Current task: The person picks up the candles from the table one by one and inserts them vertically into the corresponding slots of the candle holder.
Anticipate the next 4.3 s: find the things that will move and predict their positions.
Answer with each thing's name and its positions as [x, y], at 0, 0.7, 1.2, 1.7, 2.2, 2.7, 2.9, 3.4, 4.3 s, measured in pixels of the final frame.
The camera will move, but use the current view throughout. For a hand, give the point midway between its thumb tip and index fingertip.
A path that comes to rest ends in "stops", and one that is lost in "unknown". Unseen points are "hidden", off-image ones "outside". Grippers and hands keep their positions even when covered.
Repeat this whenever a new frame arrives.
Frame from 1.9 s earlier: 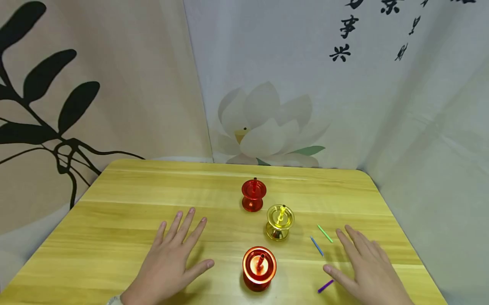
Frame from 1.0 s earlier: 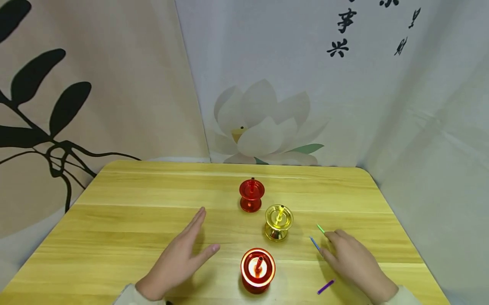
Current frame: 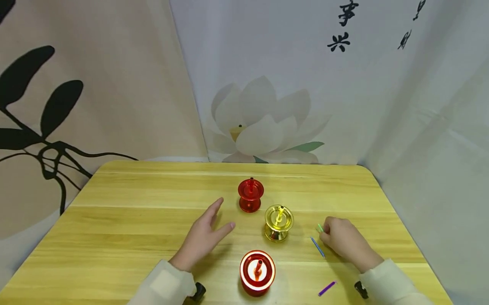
green candle: [322, 230] [314, 217] [301, 205] [286, 193] [272, 183] [263, 174] [259, 172] [254, 172] [252, 177]
left hand: [224, 208] [233, 195] [241, 191] [246, 188] stops
right hand: [319, 235] [309, 221] [296, 210] [280, 196] [268, 188] [259, 176] [256, 174] [250, 174] [255, 177]

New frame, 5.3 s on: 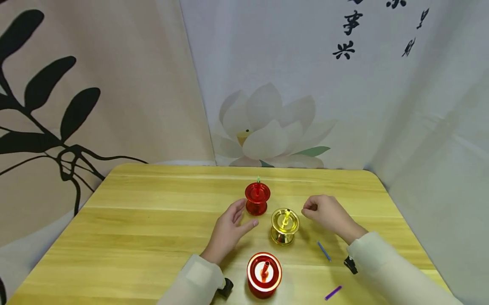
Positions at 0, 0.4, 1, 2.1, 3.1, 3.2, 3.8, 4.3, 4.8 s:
blue candle: [324, 251] [324, 251] [326, 250] [310, 214] [293, 203] stops
left hand: [248, 209] [256, 214] [270, 217] [279, 219] [279, 219] [279, 219] [280, 219] [272, 219] [258, 222]
right hand: [298, 212] [314, 243] [323, 250] [305, 217] [288, 205] [288, 204] [285, 209] [292, 212] [305, 240]

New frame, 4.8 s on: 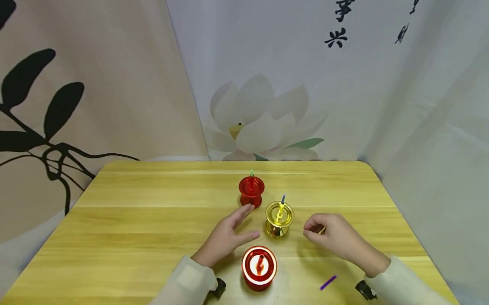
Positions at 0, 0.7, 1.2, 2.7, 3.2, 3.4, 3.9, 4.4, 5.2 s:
purple candle: [328, 282] [328, 282] [326, 281] [301, 268] [292, 255] [286, 252] [273, 249] [266, 247] [262, 246]
left hand: [251, 217] [246, 239] [258, 259] stops
right hand: [299, 233] [313, 281] [320, 283] [297, 271] [288, 258] [284, 254] [271, 250] [264, 247] [260, 248]

